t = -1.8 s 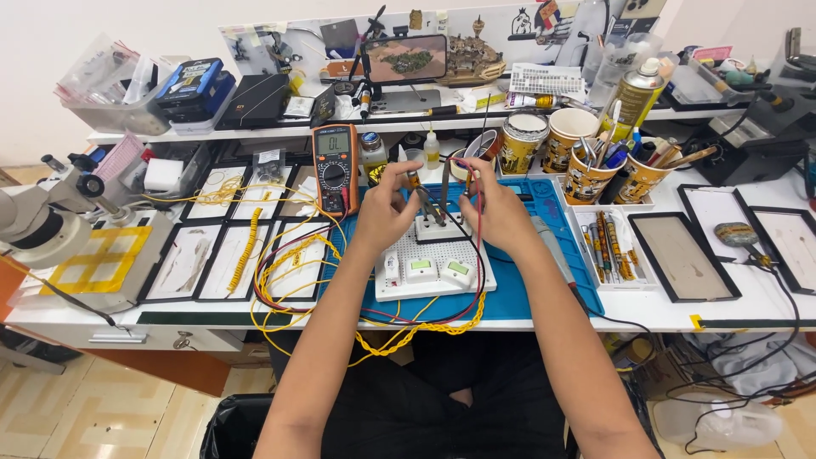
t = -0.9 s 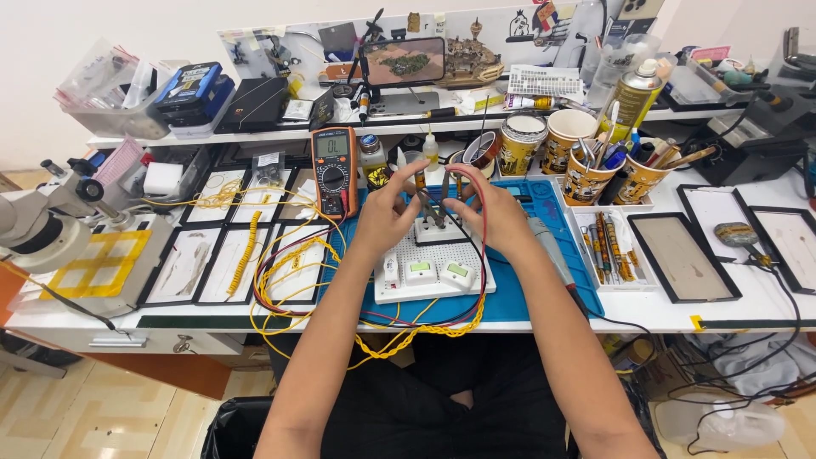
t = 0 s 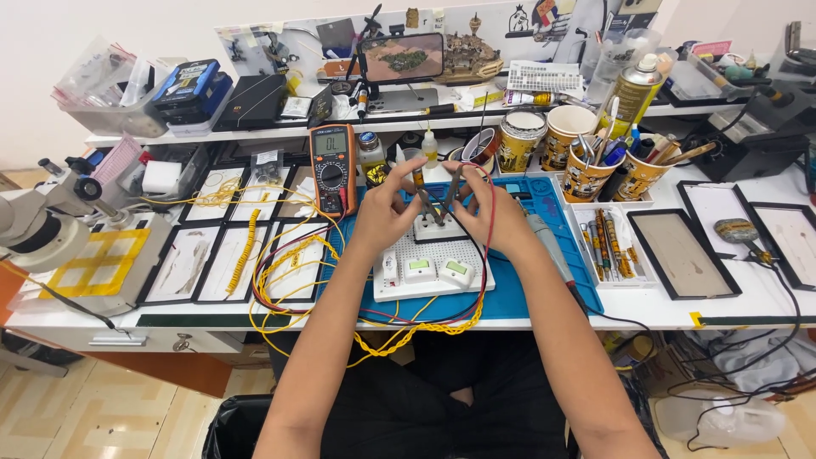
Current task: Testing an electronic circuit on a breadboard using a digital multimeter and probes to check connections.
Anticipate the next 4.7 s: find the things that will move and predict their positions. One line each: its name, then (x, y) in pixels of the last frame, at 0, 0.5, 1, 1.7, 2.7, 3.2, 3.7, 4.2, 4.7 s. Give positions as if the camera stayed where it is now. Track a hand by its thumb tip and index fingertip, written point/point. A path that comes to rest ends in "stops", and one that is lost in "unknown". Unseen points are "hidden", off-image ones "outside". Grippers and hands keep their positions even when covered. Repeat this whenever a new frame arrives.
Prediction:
grey multimeter probe with red lead: (453, 187) (436, 190) (443, 186) (442, 190) (452, 187) (452, 189) (442, 196) (449, 190) (449, 190)
left hand: (418, 194)/(423, 160) (413, 189)/(412, 153) (417, 193)/(418, 159) (402, 176)/(403, 158) (408, 182)/(404, 163) (412, 189)/(414, 166) (415, 198)/(417, 160) (411, 187)/(406, 164) (411, 182)/(404, 162)

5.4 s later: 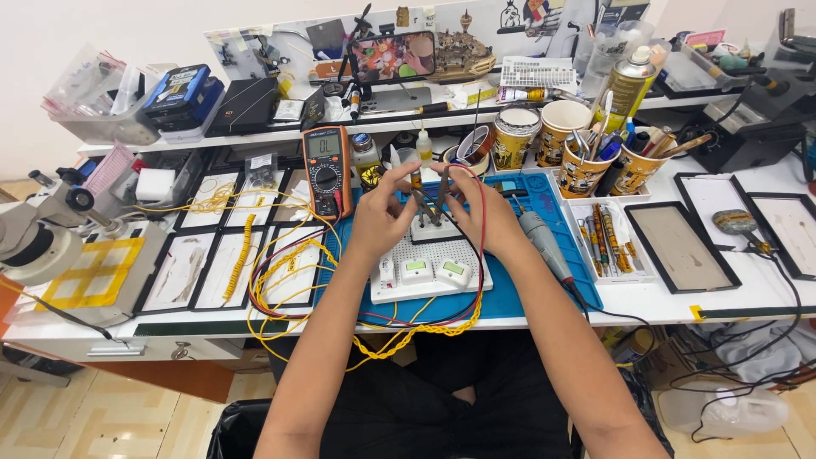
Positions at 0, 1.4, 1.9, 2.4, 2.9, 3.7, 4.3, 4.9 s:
small orange-and-black screwdriver: (416, 182) (410, 179) (410, 180) (410, 182) (398, 182) (406, 184) stops
left hand: (412, 198)/(416, 165) (416, 194)/(409, 161) (412, 192)/(408, 158) (413, 194)/(410, 165) (399, 181)/(396, 168) (407, 188)/(405, 169) stops
right hand: (443, 199)/(439, 170) (441, 203)/(434, 164) (447, 194)/(444, 167) (444, 201)/(442, 171) (450, 192)/(446, 164) (441, 198)/(437, 172) (451, 196)/(446, 163) (454, 190)/(452, 152)

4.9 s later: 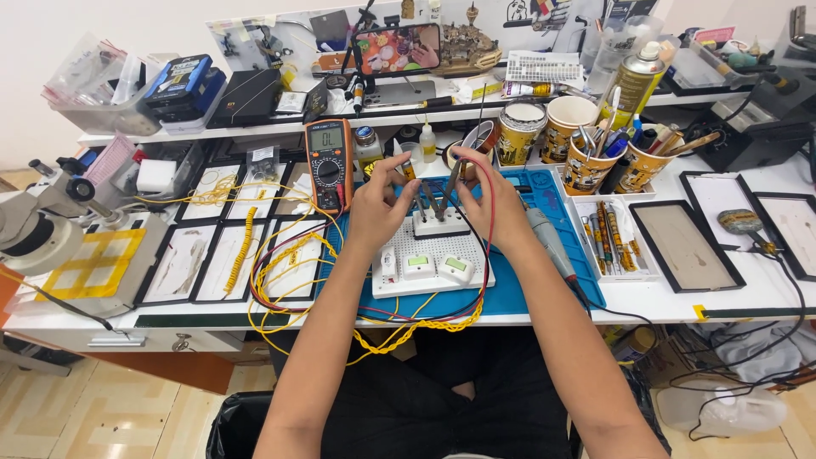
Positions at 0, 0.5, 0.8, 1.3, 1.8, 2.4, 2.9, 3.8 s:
grey multimeter probe with red lead: (451, 181) (451, 183) (453, 184) (455, 185) (450, 183) (449, 185) (434, 193) (438, 190)
right hand: (458, 186)/(456, 147) (458, 188)/(454, 153) (460, 182)/(451, 154) (465, 180)/(457, 151) (460, 176)/(449, 148) (454, 194)/(448, 164) (452, 195)/(441, 161) (451, 195)/(450, 161)

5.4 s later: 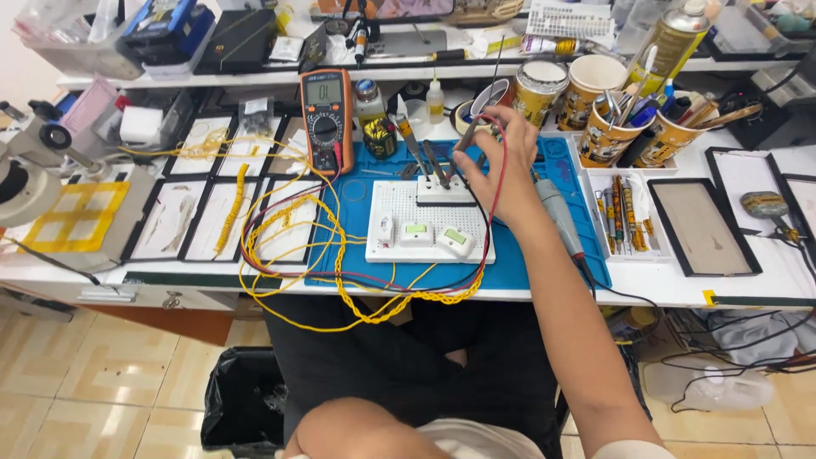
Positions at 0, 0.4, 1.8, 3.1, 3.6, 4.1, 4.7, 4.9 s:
grey multimeter probe with red lead: (465, 139) (466, 130) (441, 151) (445, 146) (549, 119) (508, 129) (472, 137) (465, 141)
grey multimeter probe with black lead: (435, 164) (435, 164) (438, 164) (436, 158) (409, 150) (411, 155) (418, 159) (418, 158)
right hand: (457, 148)/(463, 144) (455, 159)/(468, 155) (451, 164)/(453, 155) (446, 159)/(452, 150) (536, 120)/(542, 111) (510, 124)/(512, 115) (466, 150)/(465, 137) (458, 158)/(462, 146)

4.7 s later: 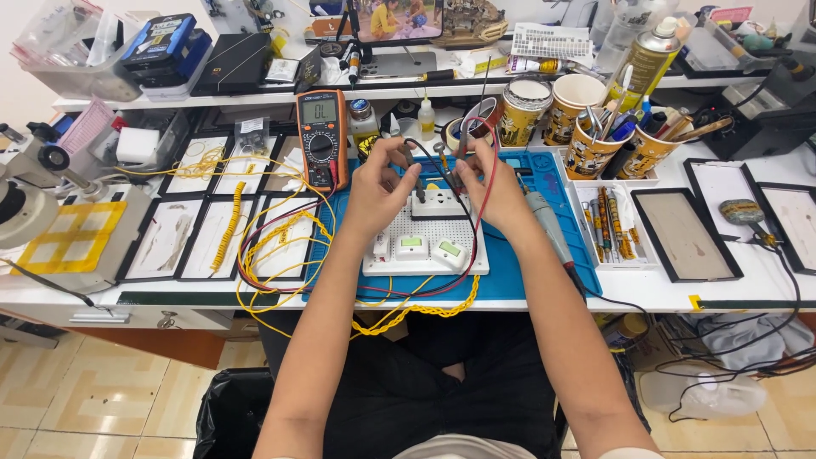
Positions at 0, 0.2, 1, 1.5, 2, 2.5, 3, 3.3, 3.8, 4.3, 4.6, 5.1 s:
grey multimeter probe with red lead: (463, 149) (456, 153) (458, 148) (456, 152) (466, 150) (465, 151) (484, 147) (487, 147) (495, 144) (514, 161) stops
small screwdriver with round metal cap: (444, 161) (444, 161) (444, 161) (444, 161) (444, 161) (444, 161) (444, 161) (444, 161) (444, 161) (446, 162) (457, 161) (465, 165)
left hand: (415, 167)/(410, 144) (411, 166)/(406, 135) (407, 156)/(401, 144) (427, 175)/(423, 162) (419, 168)/(414, 162) (423, 175)/(418, 167) (424, 178)/(418, 175) (429, 187)/(424, 182) (420, 179)/(410, 185) (425, 186)/(415, 189) stops
right hand: (457, 162)/(456, 150) (450, 170)/(453, 158) (451, 168)/(453, 160) (451, 166)/(453, 161) (454, 163)/(460, 158) (454, 163)/(458, 159) (469, 160)/(473, 168) (467, 160)/(472, 177) (466, 160)/(470, 203) (442, 176)/(446, 152) (454, 175)/(457, 137) (456, 174)/(458, 144)

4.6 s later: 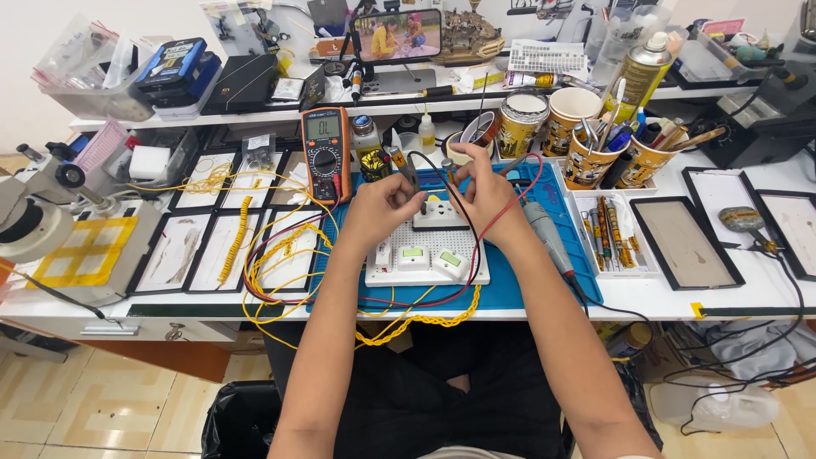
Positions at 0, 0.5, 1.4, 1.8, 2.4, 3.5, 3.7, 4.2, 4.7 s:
grey multimeter probe with black lead: (413, 180) (414, 186) (413, 185) (441, 190) stops
small orange-and-black screwdriver: (399, 159) (399, 159) (399, 159) (401, 162) (415, 162) (421, 163) (413, 185) (404, 157) (401, 157)
left hand: (424, 196)/(415, 200) (426, 200)/(415, 202) (426, 195)/(414, 198) (394, 163)/(379, 145) (435, 167)/(437, 137) (433, 175)/(429, 141) (437, 173)/(448, 154) (411, 161)/(406, 143) (404, 153)/(401, 143)
right hand: (454, 186)/(456, 150) (455, 186)/(456, 157) (460, 180)/(461, 160) (453, 181)/(454, 164) (452, 184)/(447, 167) (456, 182)/(442, 165) (458, 179)/(452, 162) (456, 189)/(449, 159) (468, 182)/(463, 165)

